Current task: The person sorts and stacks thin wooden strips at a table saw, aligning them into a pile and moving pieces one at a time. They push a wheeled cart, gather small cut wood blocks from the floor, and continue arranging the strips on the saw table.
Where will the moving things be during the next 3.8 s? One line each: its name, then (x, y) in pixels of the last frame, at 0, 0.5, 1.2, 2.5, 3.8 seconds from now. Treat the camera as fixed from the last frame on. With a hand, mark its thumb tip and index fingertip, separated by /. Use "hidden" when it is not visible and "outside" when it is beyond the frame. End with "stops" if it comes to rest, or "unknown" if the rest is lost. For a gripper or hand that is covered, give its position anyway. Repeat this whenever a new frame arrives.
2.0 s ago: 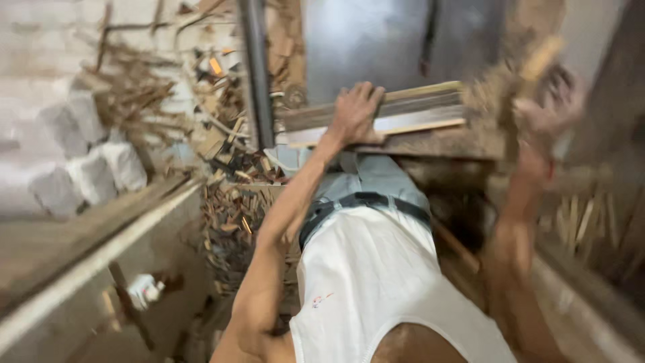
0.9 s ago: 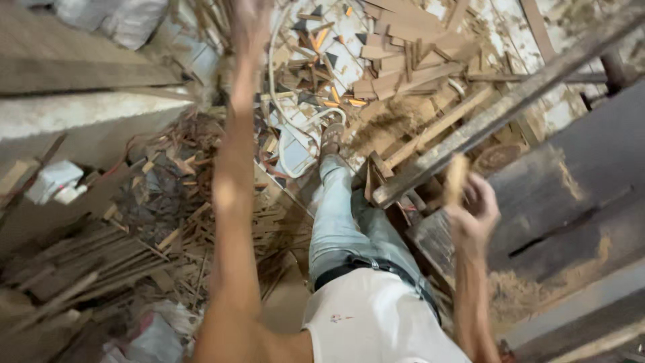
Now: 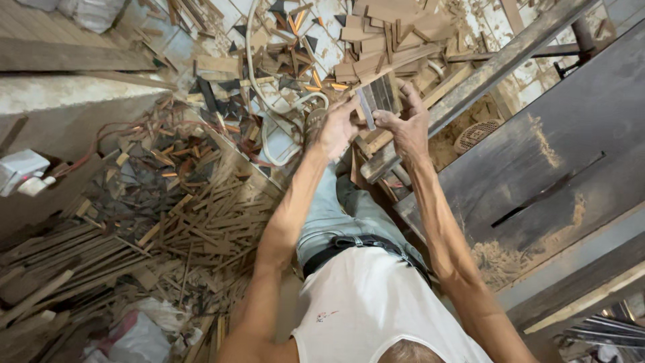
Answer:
stack of short wood offcuts: (380, 99) (392, 84) hidden hidden hidden
left hand: (355, 98)/(368, 97) (332, 87)/(344, 88) (278, 153)/(276, 148) (369, 248)/(370, 247) (385, 258)/(389, 249)
right hand: (374, 114)/(389, 81) (385, 102)/(405, 69) (192, 104)/(189, 100) (298, 264)/(292, 258) unknown

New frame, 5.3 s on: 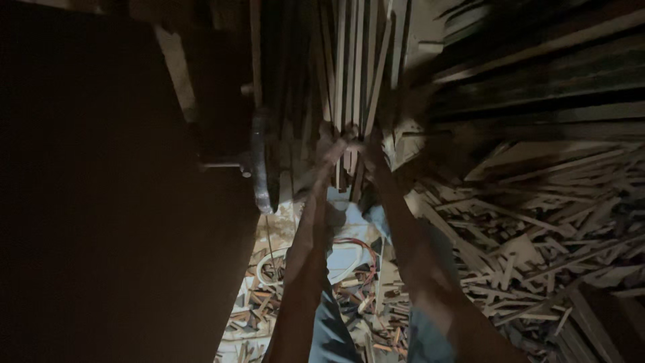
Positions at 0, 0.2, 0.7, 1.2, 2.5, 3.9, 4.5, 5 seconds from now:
large bundle of thin wooden strips: (353, 81) (348, 92) (388, 117) (380, 100) outside hidden hidden hidden
left hand: (366, 106)/(348, 87) (368, 116)/(334, 102) (402, 188)/(353, 142) (399, 171)/(365, 136) outside outside unknown
right hand: (329, 127)/(339, 105) (328, 135)/(333, 117) (380, 227)/(369, 192) (357, 179)/(351, 153) outside outside unknown

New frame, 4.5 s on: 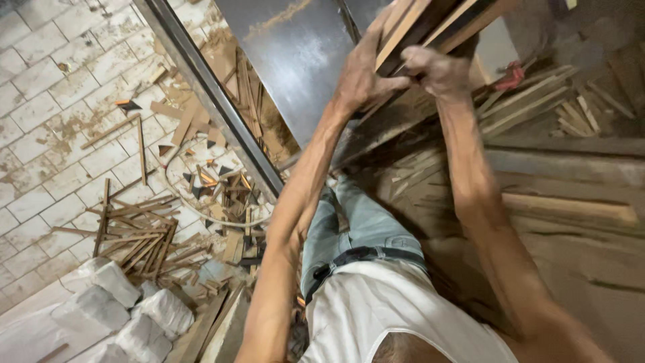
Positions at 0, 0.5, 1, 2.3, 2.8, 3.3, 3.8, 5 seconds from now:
large bundle of thin wooden strips: (428, 35) (416, 74) (406, 104) (366, 117) (350, 120) (362, 131) (362, 126) (366, 125)

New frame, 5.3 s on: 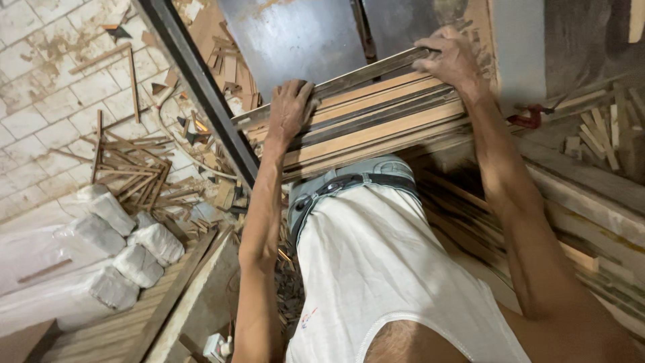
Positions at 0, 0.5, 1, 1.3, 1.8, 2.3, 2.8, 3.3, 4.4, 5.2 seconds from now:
large bundle of thin wooden strips: (368, 123) (368, 123) (368, 122) (367, 121) (364, 135) stops
bunch of dark wooden strips: (341, 84) (316, 76) (310, 80) (310, 80) (310, 80) (310, 80) (310, 80) (314, 84) (313, 82) (320, 82)
left hand: (318, 100)/(312, 81) (290, 92)/(274, 77) (293, 137)/(275, 114) (289, 138)/(275, 117) (279, 130)/(271, 109) (284, 118)/(277, 110) (294, 126)/(282, 103) (300, 112)/(270, 79) (297, 111)/(270, 79) (313, 104)/(299, 74)
right hand: (413, 61)/(414, 40) (406, 46)/(410, 23) (438, 81)/(441, 57) (429, 86)/(436, 50) (419, 76)/(426, 51) (418, 70)/(419, 54) (417, 74)/(425, 53) (411, 70)/(417, 45) (405, 63)/(407, 28) (402, 66)/(395, 52)

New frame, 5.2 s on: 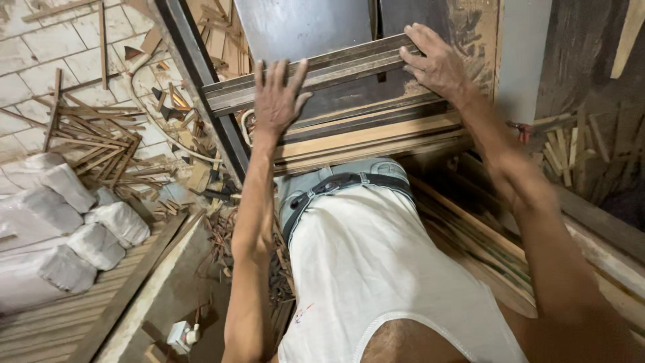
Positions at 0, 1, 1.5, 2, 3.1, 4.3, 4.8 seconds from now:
large bundle of thin wooden strips: (368, 133) (368, 133) (368, 133) (368, 133) (368, 133) (355, 129) (362, 128)
bunch of dark wooden strips: (322, 72) (327, 54) (321, 38) (284, 37) hidden hidden hidden
stack of short wood offcuts: hidden hidden hidden outside (251, 75) hidden hidden
left hand: (311, 92)/(300, 59) (306, 81)/(301, 50) (304, 68)/(298, 34) (310, 49)/(308, 9) (38, 187)/(45, 176) (262, 137)/(243, 122) (264, 134)/(252, 117)
right hand: (405, 65)/(400, 49) (397, 58)/(398, 44) (393, 37)/(391, 26) (413, 2)/outside (267, 93)/(256, 67) (460, 109)/(472, 75) (445, 98)/(451, 85)

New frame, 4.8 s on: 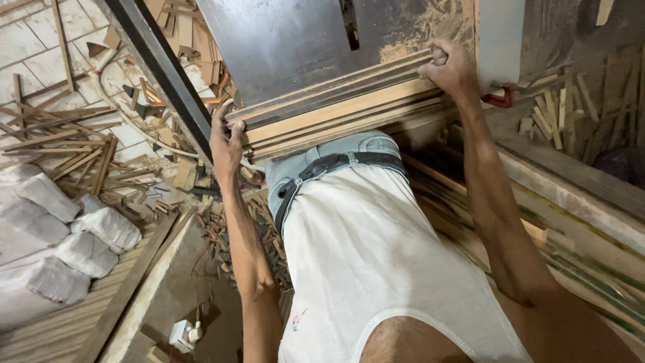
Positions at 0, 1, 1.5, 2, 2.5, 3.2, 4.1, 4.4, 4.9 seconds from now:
bunch of dark wooden strips: hidden (326, 79) (324, 79) (321, 66) (293, 56) (284, 55) stops
left hand: (240, 122)/(225, 105) (241, 117)/(222, 99) (223, 119)/(212, 94) (234, 108)/(227, 84) (217, 101)/(212, 80) (233, 124)/(219, 101) (240, 122)/(211, 113) (241, 124)/(215, 118) (226, 111)/(215, 107)
right hand: (423, 66)/(428, 51) (421, 61)/(422, 36) (425, 57)/(422, 30) (409, 49)/(414, 27) (419, 36)/(417, 14) (417, 51)/(420, 31) (414, 49)/(416, 51) (416, 54)/(417, 53) (418, 49)/(418, 45)

